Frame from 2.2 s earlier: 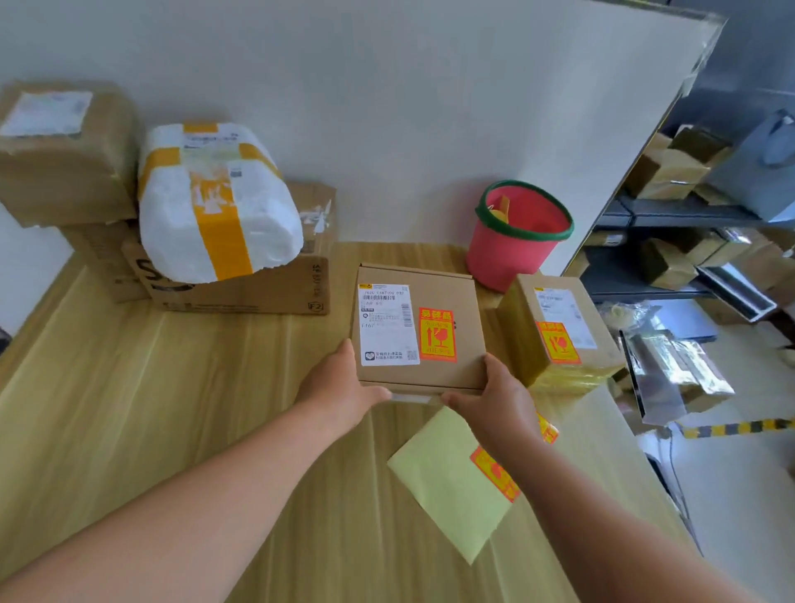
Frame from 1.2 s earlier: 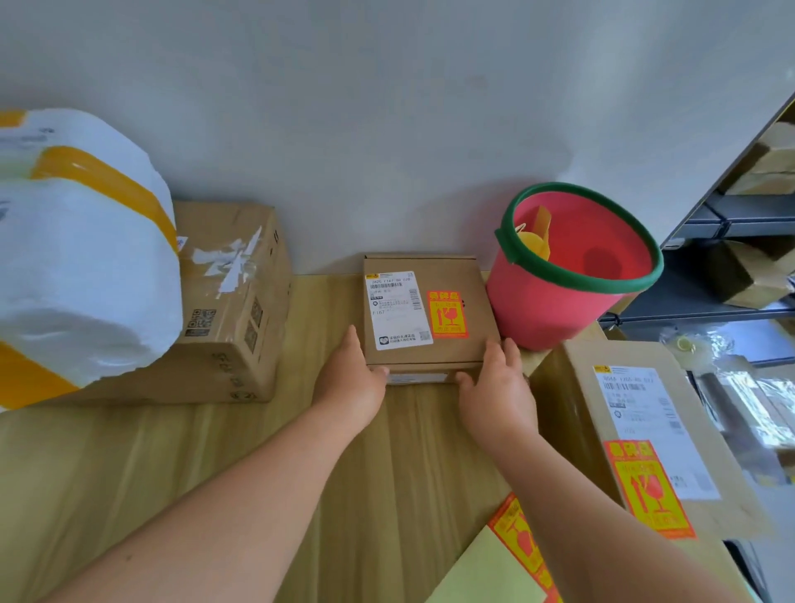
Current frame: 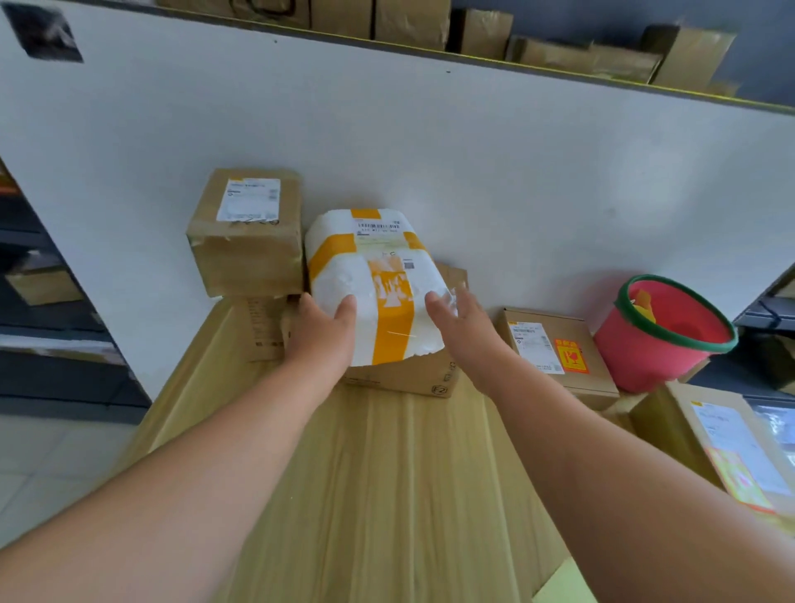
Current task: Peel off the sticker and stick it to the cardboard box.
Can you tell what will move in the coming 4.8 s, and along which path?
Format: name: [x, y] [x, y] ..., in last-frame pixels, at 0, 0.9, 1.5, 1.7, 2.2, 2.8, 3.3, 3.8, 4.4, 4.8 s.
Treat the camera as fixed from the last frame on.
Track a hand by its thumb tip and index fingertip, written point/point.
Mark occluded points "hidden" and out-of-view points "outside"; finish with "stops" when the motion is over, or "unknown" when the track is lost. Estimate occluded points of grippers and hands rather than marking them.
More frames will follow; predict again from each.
white foam box with orange tape: [376, 283] [499, 494] [431, 590] [437, 602] outside stops
yellow sticker backing sheet: [565, 587] [565, 587] [565, 587] [565, 587] [595, 570] outside outside outside outside outside
red and yellow fragile sticker: [641, 517] [641, 517] [641, 517] [641, 517] [641, 517] [690, 554] [750, 601] hidden hidden hidden
left hand: [348, 295]/[312, 294] outside/[444, 574] outside outside outside outside outside outside outside outside
right hand: [427, 288]/[444, 290] outside/[648, 592] outside outside outside outside outside outside outside outside

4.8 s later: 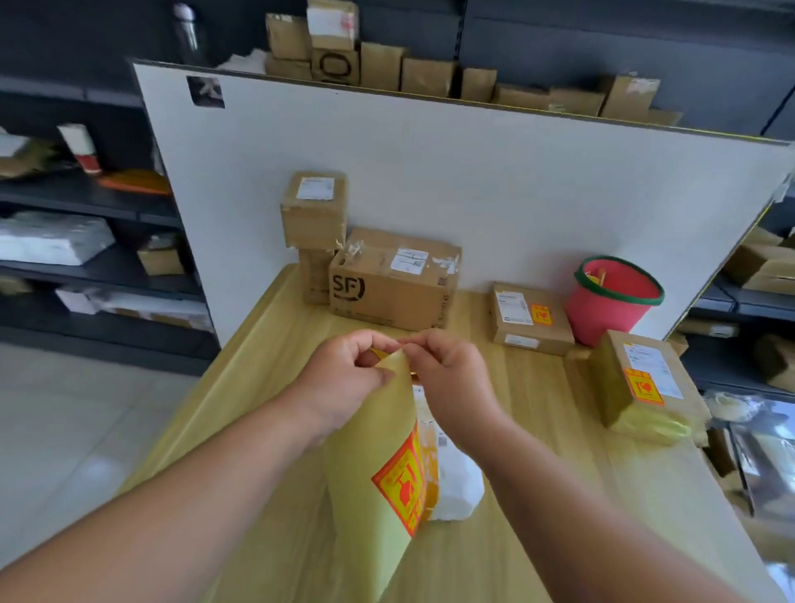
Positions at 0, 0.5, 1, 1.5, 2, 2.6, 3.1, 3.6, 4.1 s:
yellow sticker backing sheet: [373, 472] [260, 439] [281, 415] [285, 424] stops
red and yellow fragile sticker: hidden [345, 346] [352, 347] [376, 347] [370, 380] [419, 431] [428, 444] [423, 456] [423, 457]
red and yellow fragile sticker: hidden hidden [351, 388] [320, 382] stops
left hand: [394, 374]/[406, 353] [287, 365]/[296, 345] [277, 373]/[281, 358] [270, 374]/[256, 375] [348, 359]/[342, 371] [401, 419]/[402, 432] [409, 439]/[417, 448] [406, 446]/[409, 457] [408, 448]/[410, 454]
right hand: [410, 348]/[392, 352] [352, 341]/[337, 342] [362, 338]/[351, 336] [374, 330]/[363, 330] [381, 389]/[367, 381] [442, 445]/[433, 441] [447, 444]/[448, 440] [444, 455]/[439, 452] [444, 452]/[438, 452]

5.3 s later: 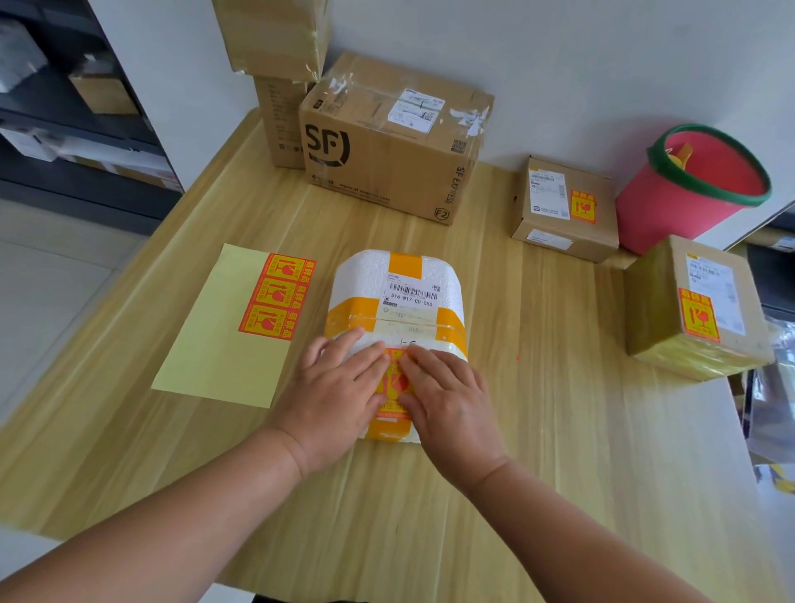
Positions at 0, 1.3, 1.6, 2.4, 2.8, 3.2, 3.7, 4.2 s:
white foam box with orange tape: [396, 333] [396, 333] [396, 333] [396, 333] [458, 328] [584, 311] [587, 298] [598, 294]
red and yellow fragile sticker: [394, 383] [393, 385] [394, 384] [394, 381] [467, 368] [606, 338] [613, 320] [617, 316]
left hand: [380, 392]/[376, 363] [378, 400]/[387, 343] [380, 400]/[389, 338] [385, 400]/[346, 321] [460, 376]/[411, 319] [612, 374]/[555, 302] [595, 347]/[560, 282] [571, 317]/[536, 253]
right hand: [405, 389]/[406, 361] [407, 398]/[405, 372] [410, 393]/[412, 371] [404, 399]/[434, 344] [488, 389]/[520, 356] [616, 355]/[643, 340] [629, 338]/[661, 322] [621, 307]/[654, 282]

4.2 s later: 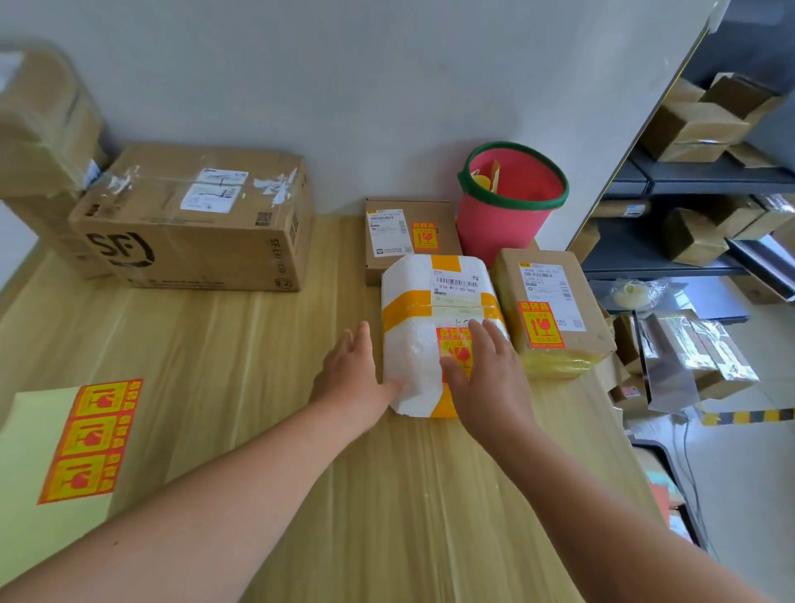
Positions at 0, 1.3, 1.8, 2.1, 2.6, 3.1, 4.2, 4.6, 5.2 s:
yellow sticker backing sheet: [56, 466] [56, 466] [56, 466] [56, 466] [56, 466] [56, 466] [39, 518] outside outside
red and yellow fragile sticker: [106, 398] [106, 398] [106, 398] [106, 398] [106, 398] [106, 398] [76, 417] outside outside
large SF cardboard box: [196, 218] [221, 227] [226, 352] [219, 452] [257, 485] [325, 483] stops
left hand: [407, 372]/[360, 313] [95, 222]/[92, 236] [21, 416]/[13, 429] outside outside outside outside outside outside
right hand: [447, 351]/[476, 313] [273, 221]/[284, 230] [294, 371]/[316, 364] [314, 516]/[324, 506] outside/[357, 560] outside [36, 476]/[70, 442] outside outside

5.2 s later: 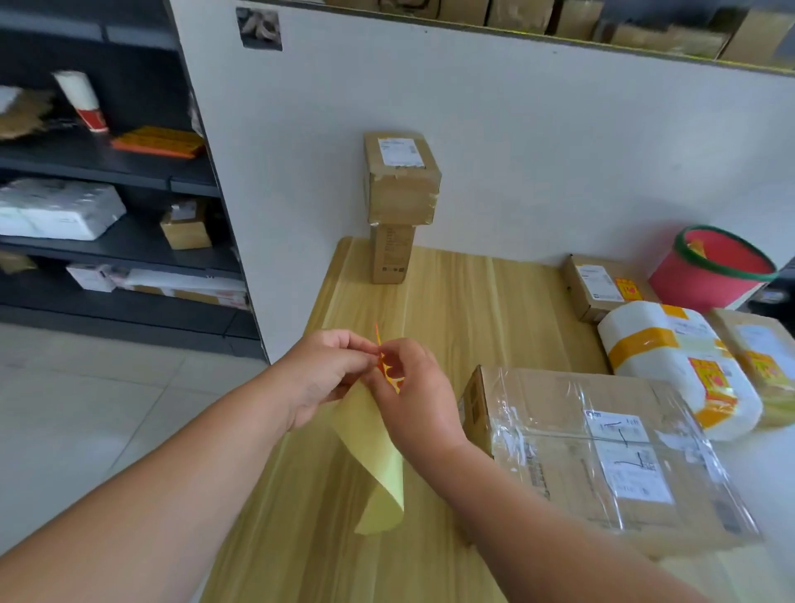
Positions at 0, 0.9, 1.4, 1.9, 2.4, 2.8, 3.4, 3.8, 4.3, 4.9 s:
yellow sticker backing sheet: [373, 441] [366, 467] [365, 458] [413, 431] [392, 445] [393, 437] [400, 446] [397, 440] [409, 416] [372, 370]
red and yellow fragile sticker: [386, 363] hidden hidden [441, 365] hidden hidden hidden hidden [450, 352] [453, 351]
left hand: [377, 365]/[384, 353] [414, 372]/[428, 365] [437, 366]/[439, 363] [407, 364]/[424, 357] [425, 360]/[436, 354] [419, 361]/[433, 353] [421, 361]/[436, 357] [419, 359]/[438, 357] [397, 350]/[416, 348] [353, 350]/[370, 346]
right hand: [366, 366]/[373, 350] [430, 357]/[427, 362] [430, 358]/[434, 362] [451, 355]/[447, 362] [429, 350]/[434, 351] [444, 352]/[436, 357] [439, 349]/[432, 351] [448, 349]/[439, 355] [471, 357]/[466, 358] [489, 353]/[478, 354]

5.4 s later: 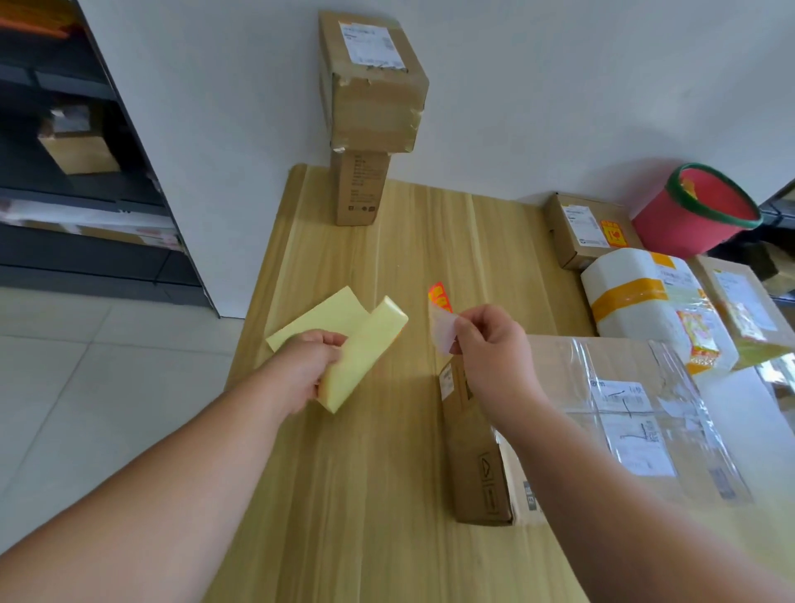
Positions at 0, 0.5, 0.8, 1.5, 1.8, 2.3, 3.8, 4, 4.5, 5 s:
red and yellow fragile sticker: [442, 318] [422, 338] [441, 370] [614, 411] [626, 418] [719, 421] [695, 419] [694, 417] [719, 426] [727, 422]
left hand: [339, 358]/[351, 347] [414, 339]/[409, 349] [425, 361]/[422, 363] [585, 411]/[599, 410] [617, 412]/[593, 384] [703, 405]/[712, 412] [705, 434]/[685, 378] [700, 439]/[683, 386] [733, 468]/[698, 404] [758, 504]/[714, 429]
right hand: [463, 322]/[454, 331] [439, 351]/[437, 356] [451, 407]/[449, 397] [631, 410]/[646, 410] [649, 413]/[671, 412] [724, 416]/[748, 416] [702, 425]/[689, 381] [703, 433]/[683, 388] [764, 468]/[695, 408] [780, 499]/[708, 426]

